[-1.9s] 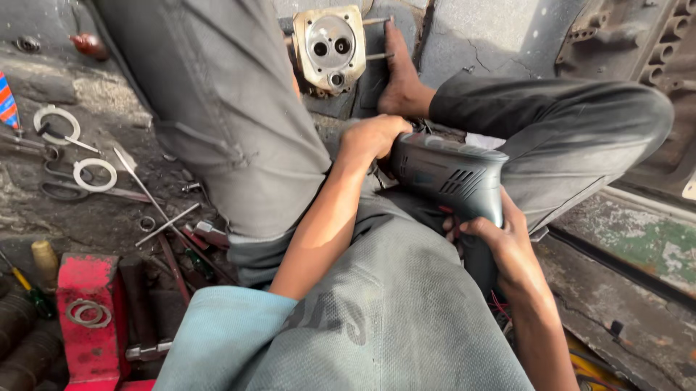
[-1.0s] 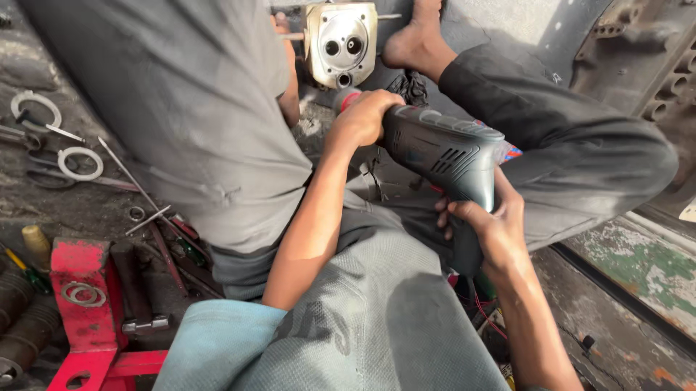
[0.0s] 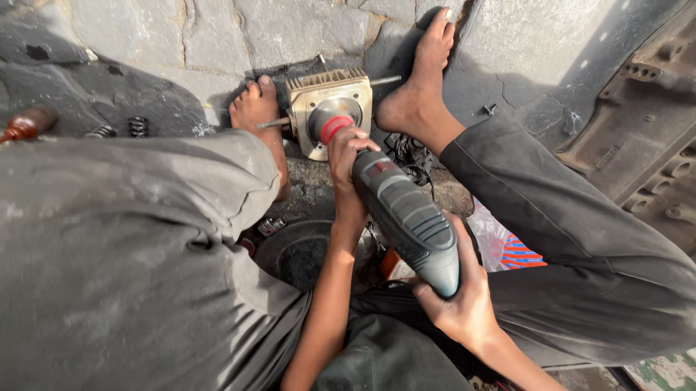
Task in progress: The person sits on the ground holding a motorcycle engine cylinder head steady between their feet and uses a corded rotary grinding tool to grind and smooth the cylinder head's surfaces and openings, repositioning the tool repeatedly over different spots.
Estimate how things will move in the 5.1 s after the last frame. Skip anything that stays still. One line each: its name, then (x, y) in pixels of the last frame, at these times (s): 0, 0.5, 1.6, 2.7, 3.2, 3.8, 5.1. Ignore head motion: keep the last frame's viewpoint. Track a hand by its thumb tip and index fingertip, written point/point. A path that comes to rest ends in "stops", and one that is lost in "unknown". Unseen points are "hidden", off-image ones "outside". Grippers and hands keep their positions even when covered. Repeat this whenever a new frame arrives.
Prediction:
gray corded drill with red wire cup brush: (397, 204) (431, 198) (447, 187) (447, 180) (453, 176) (446, 175) (453, 175)
left hand: (383, 160)/(374, 151) (392, 149)/(393, 142) (394, 140)/(399, 130) (394, 138)/(396, 129) (406, 129)/(407, 121) (397, 151)/(407, 133) (393, 140)/(402, 126)
right hand: (425, 280)/(447, 216) (444, 261)/(456, 234) (458, 241)/(458, 228) (465, 224)/(466, 227) (466, 225)/(464, 220) (466, 235)/(469, 190) (487, 240)/(498, 189)

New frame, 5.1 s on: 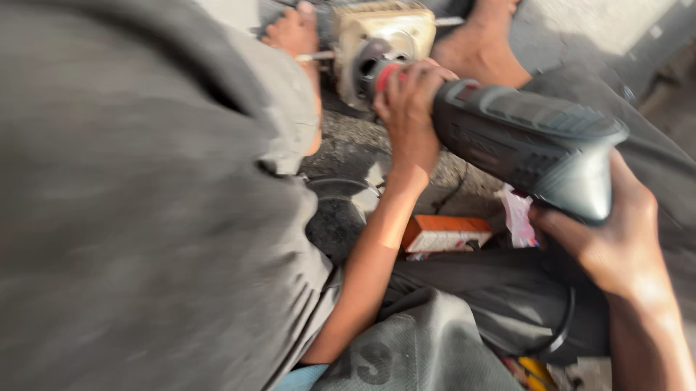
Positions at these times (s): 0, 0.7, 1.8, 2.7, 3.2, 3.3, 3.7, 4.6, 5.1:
gray corded drill with red wire cup brush: (509, 139) (532, 132) (494, 160) (466, 157) (467, 163) (467, 165) (461, 166) (471, 144) (545, 241)
left hand: (439, 96)/(453, 80) (452, 87)/(466, 71) (441, 99)/(451, 90) (437, 90)/(445, 84) (442, 97)/(445, 90) (442, 103)/(444, 94) (438, 104)/(442, 96) (434, 82)/(454, 70) (523, 149)/(542, 139)
right hand: (541, 214)/(564, 157) (553, 206)/(565, 156) (499, 223)/(500, 204) (452, 230)/(485, 190) (454, 230)/(476, 202) (456, 232)/(475, 206) (455, 232)/(473, 204) (466, 207)/(478, 188) (507, 310)/(514, 280)

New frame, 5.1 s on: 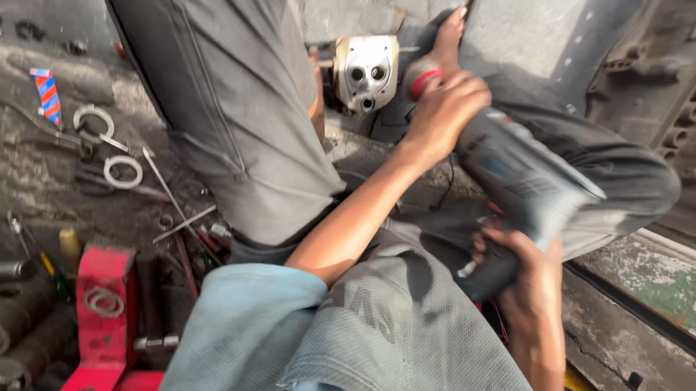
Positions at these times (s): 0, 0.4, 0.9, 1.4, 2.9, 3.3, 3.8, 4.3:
gray corded drill with red wire cup brush: (511, 172) (469, 255) (462, 228) (400, 187) (375, 177) (375, 167) (385, 172) (426, 203)
left hand: (475, 110)/(486, 101) (450, 200)/(458, 196) (396, 170)/(387, 160) (381, 130)/(376, 146) (369, 109)/(363, 123) (371, 97)/(354, 118) (381, 110)/(370, 131) (402, 122)/(427, 151)
right hand: (496, 234)/(498, 216) (505, 314)/(469, 305) (461, 296)/(493, 252) (435, 203)/(406, 167) (403, 186)/(377, 158) (399, 189)/(376, 153) (427, 209)/(391, 151) (430, 275)/(474, 208)

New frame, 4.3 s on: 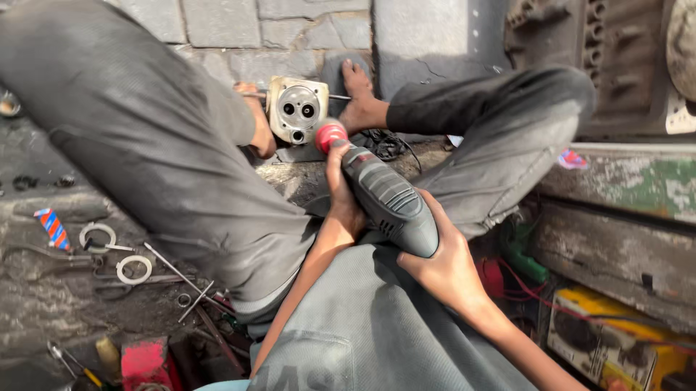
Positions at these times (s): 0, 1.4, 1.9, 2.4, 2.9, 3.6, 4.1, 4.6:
gray corded drill with red wire cup brush: (383, 195) (352, 182) (367, 175) (378, 166) (380, 152) (377, 144) (362, 139) (377, 146)
left hand: (341, 139)/(372, 154) (315, 165)/(346, 166) (330, 157)/(355, 159) (334, 158)/(350, 157) (333, 153)/(364, 147) (323, 150)/(352, 141) (317, 160)/(348, 151) (333, 147)/(374, 134)
right hand: (404, 253)/(417, 185) (381, 211)/(373, 157) (389, 204)/(386, 150) (400, 187)/(396, 153) (405, 171)/(399, 153) (403, 158)/(400, 148) (378, 147)/(375, 129) (403, 163)/(398, 137)

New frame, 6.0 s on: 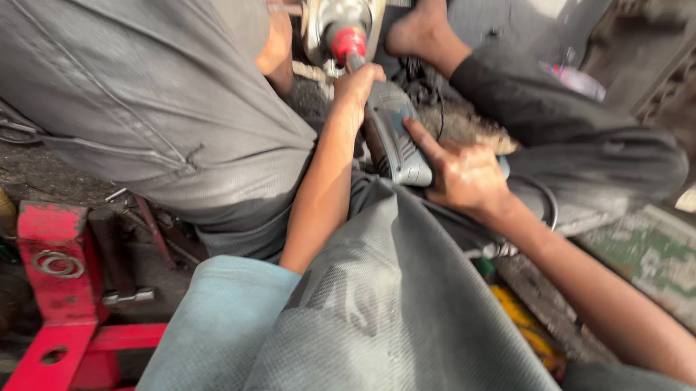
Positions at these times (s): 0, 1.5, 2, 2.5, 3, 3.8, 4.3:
gray corded drill with red wire cup brush: (394, 130) (398, 111) (397, 108) (393, 106) (392, 106) (395, 110) (396, 115)
left hand: (386, 63)/(380, 68) (378, 49)/(331, 57) (381, 38)/(334, 43) (378, 42)/(329, 48) (379, 47)/(341, 52) (357, 30)/(341, 50) (375, 29)/(336, 52)
right hand: (432, 189)/(411, 118) (440, 162)/(437, 117) (441, 152)/(438, 118) (437, 151)/(431, 110) (395, 144)/(418, 61) (341, 39)/(354, 21) (346, 6)/(361, 37)

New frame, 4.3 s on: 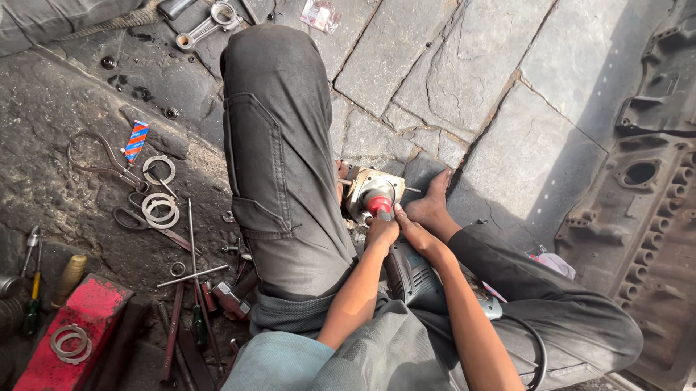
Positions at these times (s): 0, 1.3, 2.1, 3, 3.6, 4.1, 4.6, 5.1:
gray corded drill with red wire cup brush: (411, 274) (398, 294) (402, 281) (402, 268) (391, 269) (440, 263) (410, 236) (399, 246)
left hand: (400, 212)/(368, 222) (393, 226)/(381, 236) (413, 209)/(402, 213) (403, 198)/(379, 193) (391, 202)/(384, 202) (434, 190)/(438, 205) (405, 190)/(403, 201) (401, 193)/(399, 205)
right hand: (388, 196)/(391, 215) (379, 228)/(373, 214) (394, 209)/(393, 208) (393, 180)/(406, 207) (385, 187)/(389, 211) (460, 238)/(449, 224) (404, 279)/(425, 224) (396, 292)/(416, 228)

